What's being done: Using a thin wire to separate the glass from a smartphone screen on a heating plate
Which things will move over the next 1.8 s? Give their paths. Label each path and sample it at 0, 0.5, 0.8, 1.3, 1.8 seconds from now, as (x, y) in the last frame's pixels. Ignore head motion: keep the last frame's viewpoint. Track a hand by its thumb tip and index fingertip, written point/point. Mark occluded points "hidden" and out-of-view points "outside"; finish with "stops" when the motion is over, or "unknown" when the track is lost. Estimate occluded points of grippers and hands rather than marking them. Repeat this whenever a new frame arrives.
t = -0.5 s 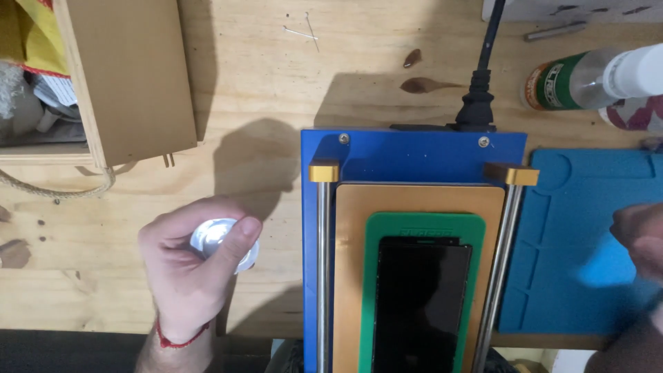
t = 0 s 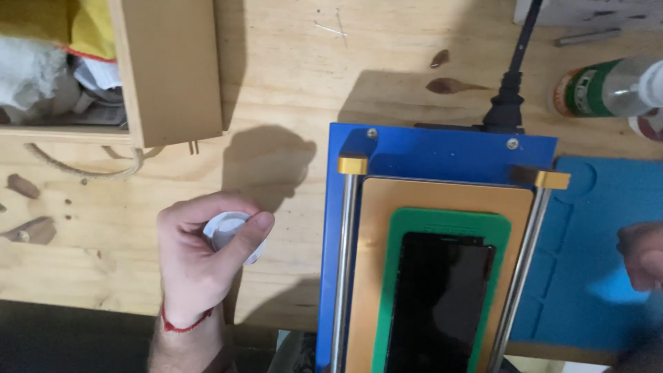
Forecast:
small white round foil cup: (232, 236) (240, 248) (216, 264) (236, 261) (223, 277)
thin metal wire tool: hidden hidden hidden (582, 295) (567, 292)
left hand: (270, 218)/(262, 229) (276, 230)/(268, 238) (243, 244)/(240, 252) (257, 242)/(257, 243) (237, 256)/(239, 258)

